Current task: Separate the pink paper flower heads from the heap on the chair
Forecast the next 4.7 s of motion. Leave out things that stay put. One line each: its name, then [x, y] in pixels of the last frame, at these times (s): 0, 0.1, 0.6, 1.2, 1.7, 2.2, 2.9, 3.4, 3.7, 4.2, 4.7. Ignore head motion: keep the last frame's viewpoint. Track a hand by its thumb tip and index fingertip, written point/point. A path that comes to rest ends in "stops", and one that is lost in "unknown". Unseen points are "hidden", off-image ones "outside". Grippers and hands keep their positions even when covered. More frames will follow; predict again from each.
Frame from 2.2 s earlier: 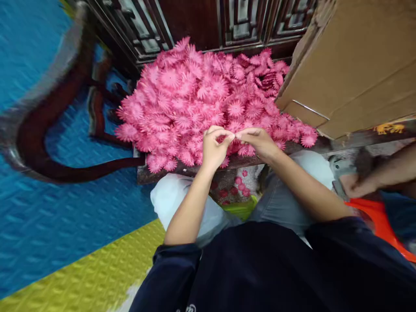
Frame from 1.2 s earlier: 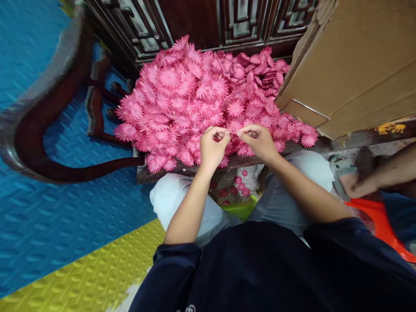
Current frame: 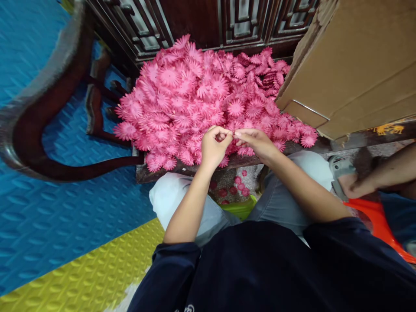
left hand: [230, 134]/[231, 138] [231, 134]/[232, 138] [233, 137]/[233, 139] [234, 132]/[232, 134] [233, 133]/[233, 134] [223, 127]/[223, 122] [230, 132]/[231, 133] [229, 132]/[230, 136] [234, 134]/[234, 135] [234, 133]/[234, 131] [234, 137]/[235, 139]
right hand: [236, 134]/[233, 136] [236, 133]/[234, 135] [239, 136]/[237, 138] [237, 138]/[235, 140] [235, 141]/[233, 144] [239, 137]/[237, 140] [239, 136]/[237, 136] [240, 135]/[237, 134] [244, 132]/[241, 132] stops

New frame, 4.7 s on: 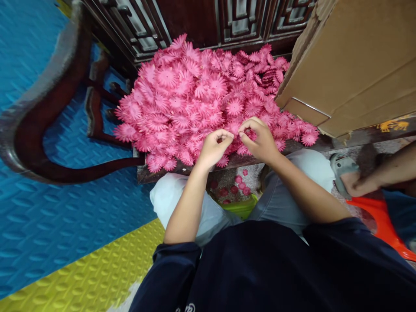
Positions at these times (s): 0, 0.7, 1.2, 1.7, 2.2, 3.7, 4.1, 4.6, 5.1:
left hand: [233, 137]/[234, 138] [232, 129]/[232, 136] [237, 130]/[236, 132] [234, 133]/[234, 137] [236, 133]/[234, 135] [223, 123]/[219, 119] [241, 136]/[238, 136] [237, 133]/[238, 132] [230, 130]/[230, 135]

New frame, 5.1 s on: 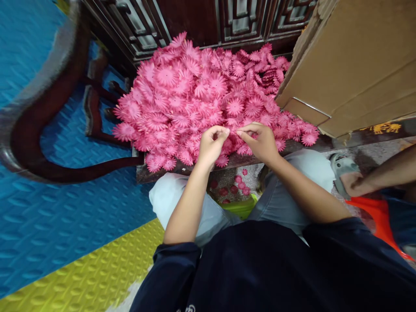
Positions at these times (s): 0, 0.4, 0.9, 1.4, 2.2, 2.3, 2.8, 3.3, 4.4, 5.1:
small stack of pink paper flower heads: [235, 132] [242, 127] [257, 116] [240, 132] [237, 134] [237, 134] [238, 132] [244, 128] [244, 125] [241, 129]
left hand: [230, 130]/[229, 134] [222, 121]/[218, 133] unknown
right hand: [238, 133]/[235, 134] [244, 128]/[243, 130] [261, 117]/[259, 116] [239, 132]/[239, 133] [239, 134]/[239, 137] [238, 135]/[238, 137] [240, 130]/[240, 135] [247, 126]/[244, 128] [248, 128]/[248, 129] [242, 131]/[244, 131]

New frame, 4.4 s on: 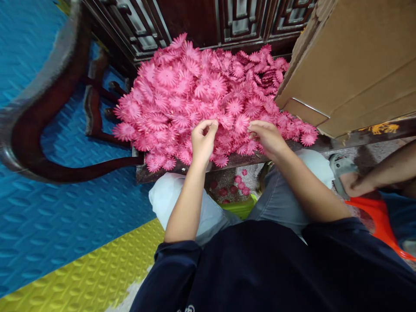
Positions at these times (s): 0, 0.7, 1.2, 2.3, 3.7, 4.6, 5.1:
small stack of pink paper flower heads: [243, 125] [241, 129] [238, 129] [238, 132] [236, 132] [241, 133] [241, 128]
left hand: [219, 121]/[219, 124] [242, 135]/[237, 131] [221, 124]/[220, 130] [237, 132]/[236, 133] [232, 129]/[232, 131] [241, 135]/[238, 135] [231, 127]/[227, 133]
right hand: [247, 128]/[248, 129] [242, 131]/[243, 131] [241, 130]/[241, 130] [239, 131]/[240, 136] [238, 135]/[238, 136] [240, 133]/[240, 137] [243, 127]/[245, 135]

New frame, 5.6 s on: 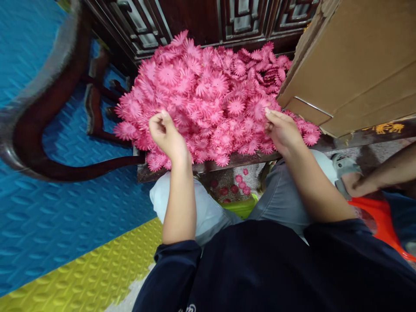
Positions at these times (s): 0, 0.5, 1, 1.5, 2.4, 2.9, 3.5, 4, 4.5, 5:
small stack of pink paper flower heads: [262, 110] [250, 122] [235, 116] [234, 128] hidden hidden hidden hidden hidden hidden
left hand: [162, 109]/[168, 116] [192, 112]/[189, 114] [177, 132]/[179, 137] [193, 127]/[197, 135] [190, 145]/[188, 144] [182, 144]/[177, 146] [176, 149]/[172, 152] [174, 153]/[172, 152] [171, 162]/[164, 158] [138, 169]/[136, 170]
right hand: [263, 110]/[261, 117] [252, 120]/[253, 122] [238, 120]/[237, 116] [237, 127]/[235, 131] [211, 186]/[204, 175] [207, 181]/[202, 164] [210, 175]/[199, 167] [216, 180]/[207, 175] [272, 93]/[266, 85] [256, 63]/[253, 62]

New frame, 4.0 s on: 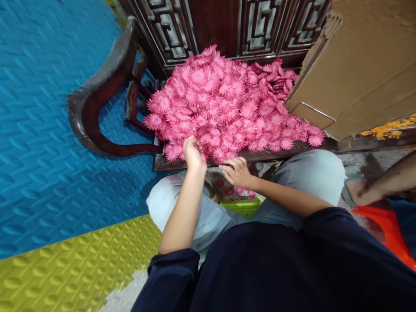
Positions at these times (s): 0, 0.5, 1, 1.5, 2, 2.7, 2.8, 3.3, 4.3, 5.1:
thick stack of dark pink paper flower heads: hidden hidden hidden [249, 77] [249, 87] [249, 123] [250, 118] [271, 101] [251, 110] [249, 116]
left hand: [195, 140]/[194, 139] [190, 149]/[185, 145] [158, 156]/[156, 156] [159, 153]/[158, 154] [161, 153]/[161, 153] [244, 122]/[244, 121] [250, 115]/[249, 118] [277, 101]/[273, 105] [250, 112]/[250, 116] [246, 113]/[246, 119]
right hand: [227, 171]/[219, 166] [282, 95]/[277, 88] [267, 73]/[265, 72] [245, 84]/[249, 76] [251, 80]/[248, 79] [254, 123]/[245, 113] [256, 120]/[247, 109] [275, 105]/[267, 93] [254, 112]/[248, 107] [250, 116]/[250, 118]

